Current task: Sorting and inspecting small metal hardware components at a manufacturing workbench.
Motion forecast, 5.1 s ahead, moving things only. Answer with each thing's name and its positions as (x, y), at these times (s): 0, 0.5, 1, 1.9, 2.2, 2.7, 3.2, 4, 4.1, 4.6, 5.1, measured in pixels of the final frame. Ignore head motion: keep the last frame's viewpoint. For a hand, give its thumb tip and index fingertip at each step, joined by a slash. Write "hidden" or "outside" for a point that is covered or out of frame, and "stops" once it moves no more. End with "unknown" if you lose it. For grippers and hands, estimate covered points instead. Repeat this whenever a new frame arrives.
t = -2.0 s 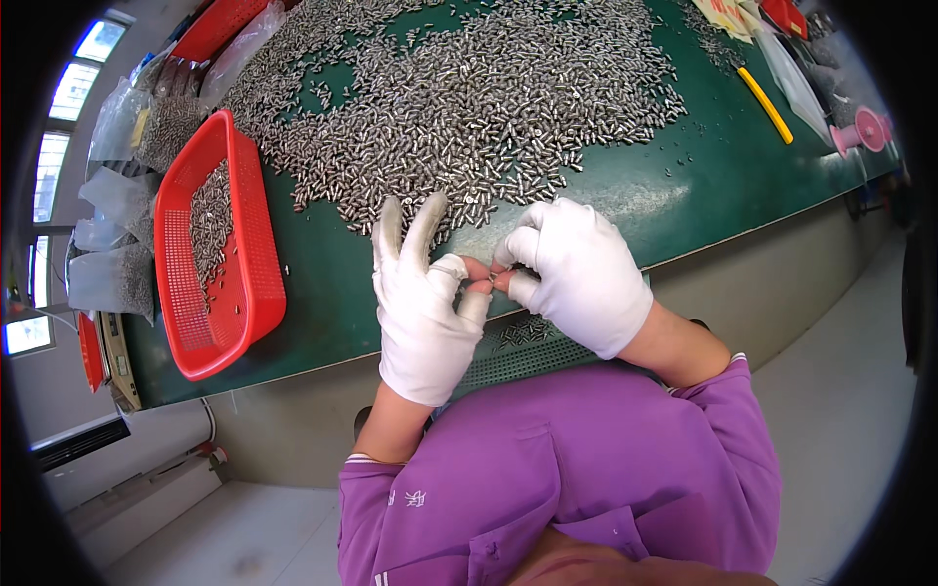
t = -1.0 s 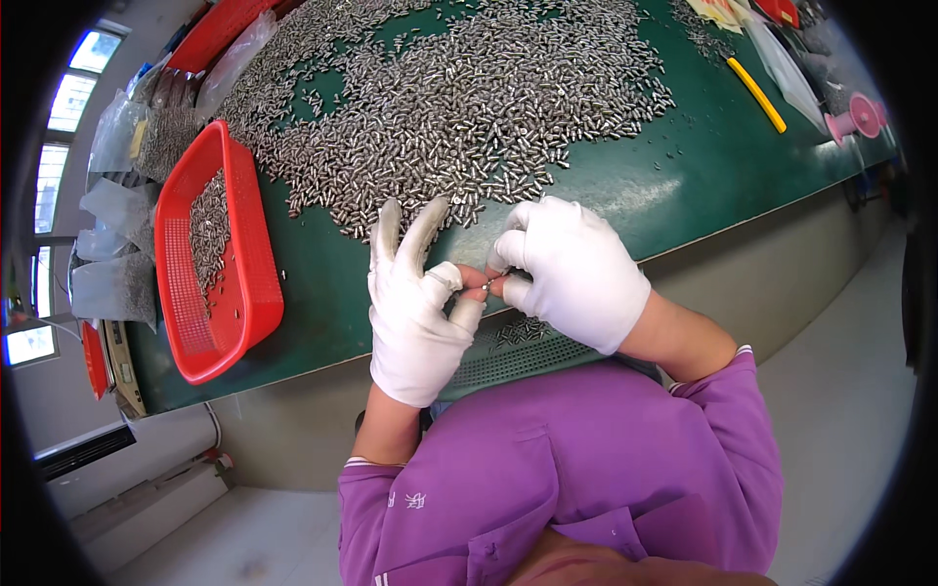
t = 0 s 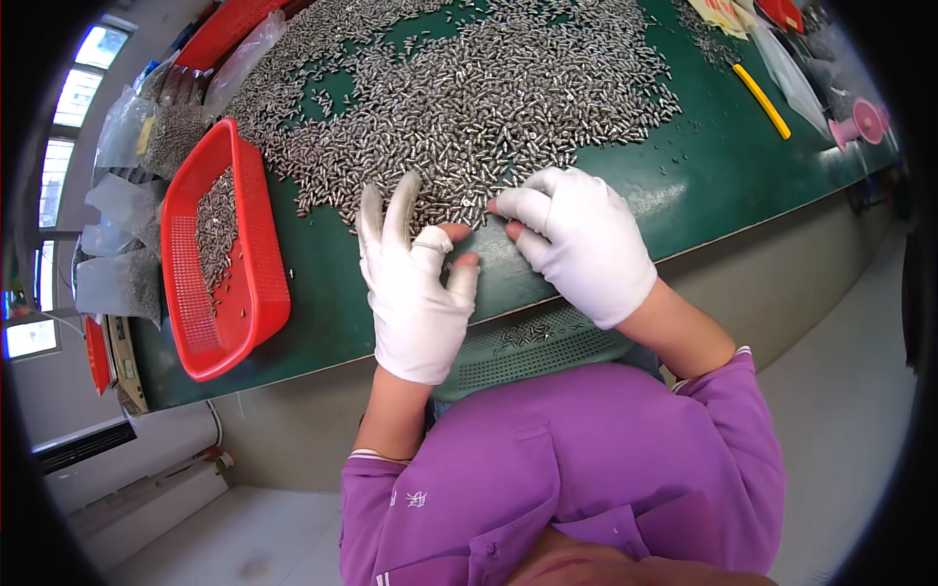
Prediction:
small metal pin: hidden (483, 244) (486, 266) (479, 277) (478, 278) (503, 316) hidden hidden hidden hidden hidden
small metal pin: hidden (507, 236) (492, 264) (484, 274) (484, 275) (510, 313) hidden hidden hidden hidden hidden
small metal pin: hidden hidden hidden hidden hidden hidden (454, 246) (488, 264) (487, 263) (486, 267) (478, 270)
left hand: (464, 258)/(456, 240) (466, 248)/(461, 239) (469, 272)/(461, 261) (465, 279)/(460, 266) (465, 282)/(458, 268) (479, 312)/(474, 302) (444, 250)/(432, 241) (467, 266)/(460, 256) (467, 268)/(461, 255) (465, 272)/(459, 260) (465, 275)/(458, 264)
right hand: (514, 232)/(509, 214) (514, 239)/(521, 230) (508, 272)/(516, 260) (490, 284)/(496, 262) (489, 280)/(498, 263) (508, 298)/(515, 277) (499, 240)/(503, 232) (505, 270)/(513, 259) (504, 267)/(510, 256) (498, 264)/(500, 254) (500, 268)/(504, 250)

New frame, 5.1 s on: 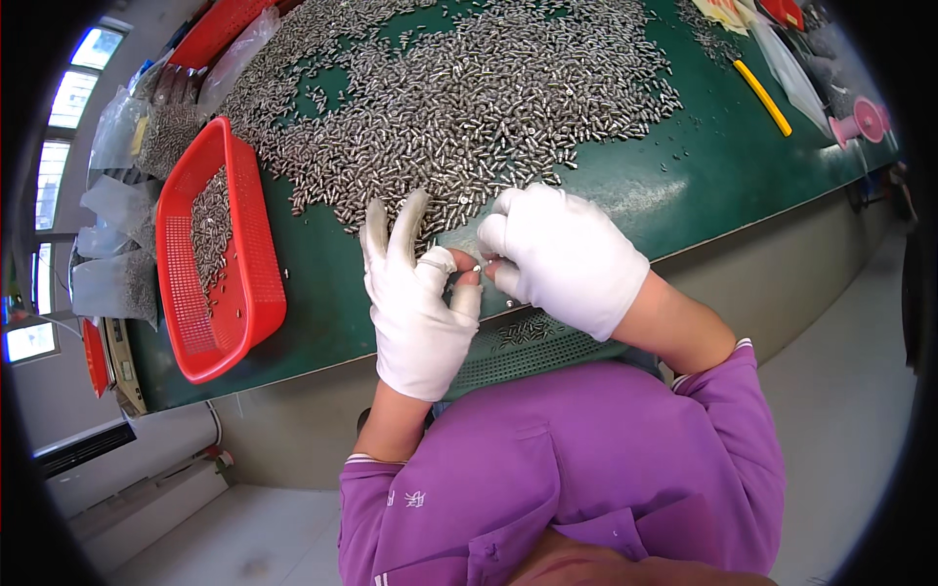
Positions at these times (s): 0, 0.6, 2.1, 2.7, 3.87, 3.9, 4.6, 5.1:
small metal pin: hidden hidden hidden hidden (495, 248) (497, 250) (487, 267) (483, 269)
left hand: (463, 273)/(456, 262) (491, 329)/(486, 319) (472, 269)/(464, 255) (461, 284)/(457, 271) (457, 257)/(450, 246) (463, 261)/(455, 251) (464, 269)/(456, 262) (472, 272)/(462, 265)
right hand: (498, 265)/(503, 247) (536, 306)/(534, 296) (497, 273)/(502, 256) (492, 291)/(500, 267) (505, 251)/(518, 240) (506, 256)/(519, 244) (498, 272)/(506, 260) (489, 280)/(502, 263)

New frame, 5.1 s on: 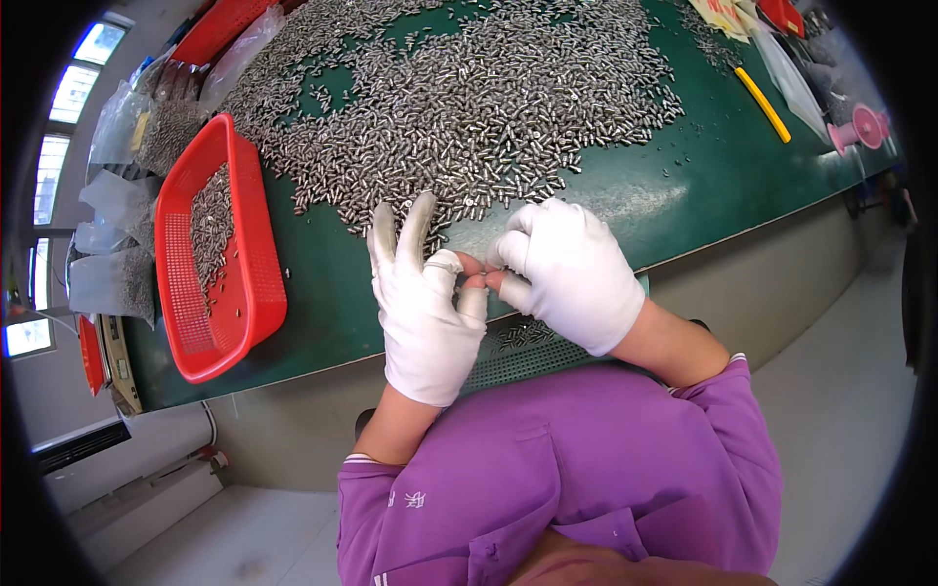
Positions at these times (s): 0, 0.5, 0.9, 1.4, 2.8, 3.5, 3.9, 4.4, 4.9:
small metal pin: hidden hidden hidden hidden hidden (510, 257) (504, 276) (497, 274) (493, 277)
left hand: (475, 274)/(466, 267) (466, 277)/(464, 269) (465, 278)/(463, 269) (468, 279)/(459, 271) (446, 286)/(439, 278) (475, 267)/(468, 256) (485, 278)/(477, 267) (473, 275)/(466, 268) (477, 281)/(468, 274)
right hand: (492, 281)/(505, 265) (492, 285)/(513, 269) (495, 275)/(512, 268) (480, 285)/(502, 264) (530, 240)/(528, 226) (521, 257)/(534, 246) (517, 285)/(525, 266) (504, 280)/(511, 266) (502, 279)/(511, 271)

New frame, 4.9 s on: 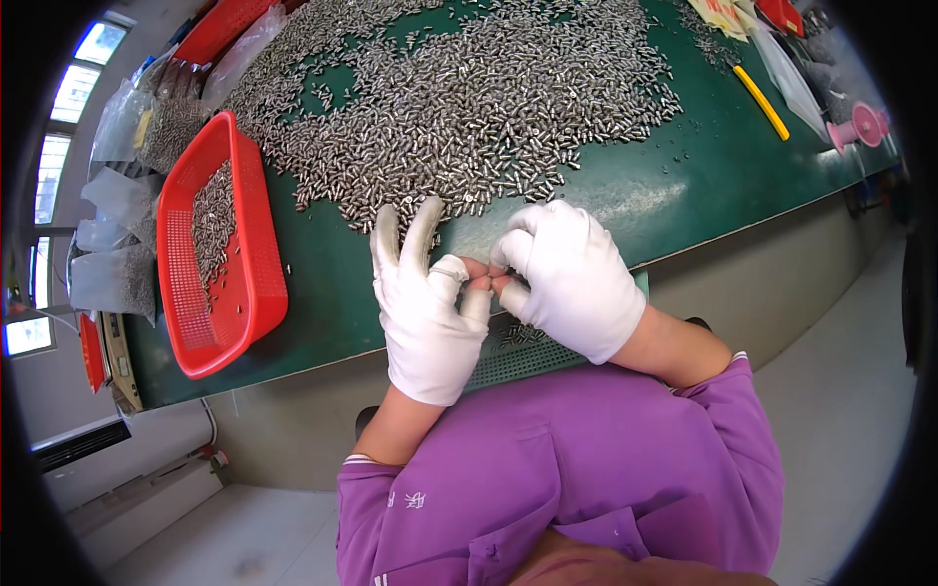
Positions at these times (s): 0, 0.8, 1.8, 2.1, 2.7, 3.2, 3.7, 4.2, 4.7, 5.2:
small metal pin: (488, 275) (495, 293) hidden hidden hidden hidden hidden hidden hidden hidden
small metal pin: hidden hidden (477, 269) (492, 276) (497, 276) (499, 274) (499, 274) (501, 285) hidden hidden
left hand: (476, 278)/(467, 271) (478, 294)/(472, 289) (467, 273)/(454, 266) (483, 285)/(470, 269) (477, 282)/(470, 273) (477, 279)/(467, 273) (487, 280)/(476, 269) (486, 289)/(479, 282) (493, 335)/(494, 330) (418, 270)/(406, 263)
right hand: (501, 276)/(510, 267) (509, 296)/(512, 278) (526, 271)/(525, 260) (521, 276)/(514, 266) (512, 277)/(513, 263) (513, 273)/(514, 260) (514, 270)/(521, 263) (517, 281)/(522, 269) (533, 318)/(539, 308) (556, 213)/(558, 203)

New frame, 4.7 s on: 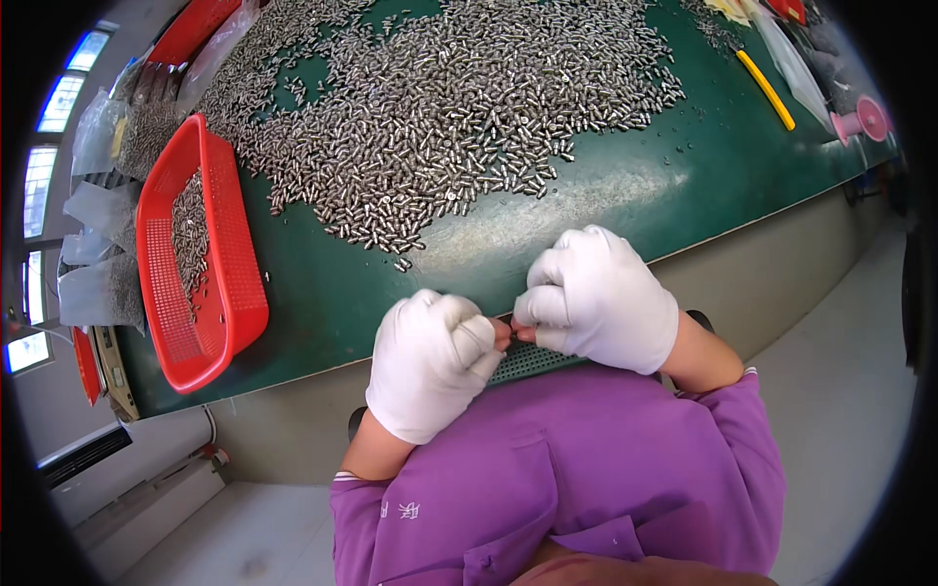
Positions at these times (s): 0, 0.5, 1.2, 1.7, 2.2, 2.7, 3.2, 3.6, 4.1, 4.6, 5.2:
left hand: (483, 338)/(483, 335) (402, 272)/(388, 266) (478, 291)/(476, 288) (484, 291)/(475, 290) (489, 276)/(478, 268) (483, 279)/(471, 273) (473, 286)/(464, 279) (462, 293)/(462, 283) (458, 221)/(453, 213) (475, 282)/(479, 275) (482, 287)/(472, 281)
right hand: (525, 321)/(531, 310) (548, 208)/(550, 198) (515, 283)/(529, 267) (508, 299)/(520, 281) (512, 272)/(530, 257) (507, 272)/(521, 261) (497, 286)/(504, 267) (524, 254)/(523, 235) (526, 199)/(536, 192) (512, 280)/(528, 263) (507, 283)/(514, 268)

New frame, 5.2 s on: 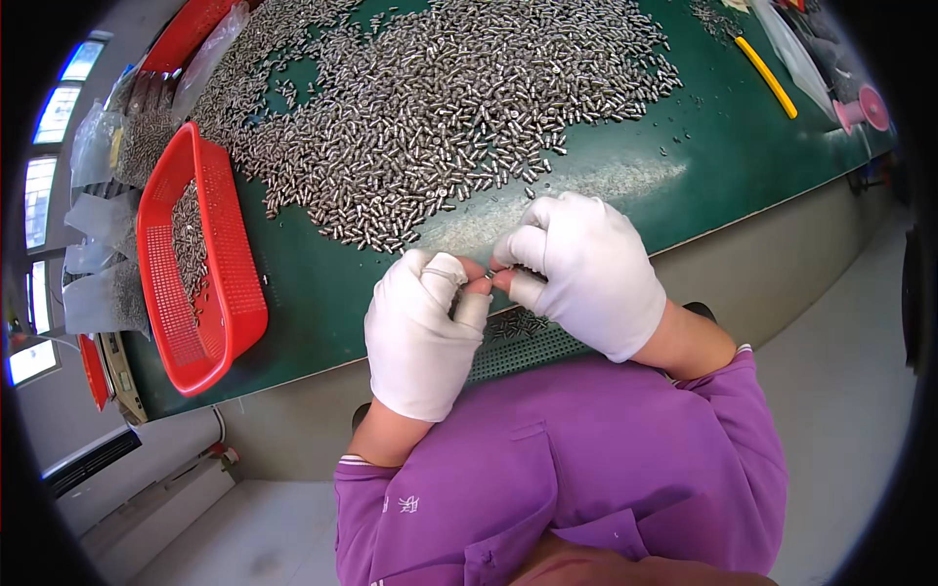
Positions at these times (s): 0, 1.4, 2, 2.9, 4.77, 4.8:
small metal pin: hidden hidden (473, 251) (489, 272) (497, 271) (497, 271)
small metal pin: hidden (529, 195) (509, 251) (500, 271) stops
left hand: (478, 284)/(467, 279) (443, 249)/(435, 233) (456, 256)/(449, 251) (478, 278)/(471, 274) (488, 280)/(474, 281) (489, 280)/(474, 282)
right hand: (503, 280)/(510, 264) (541, 207)/(541, 197) (519, 255)/(526, 246) (513, 276)/(518, 264) stops

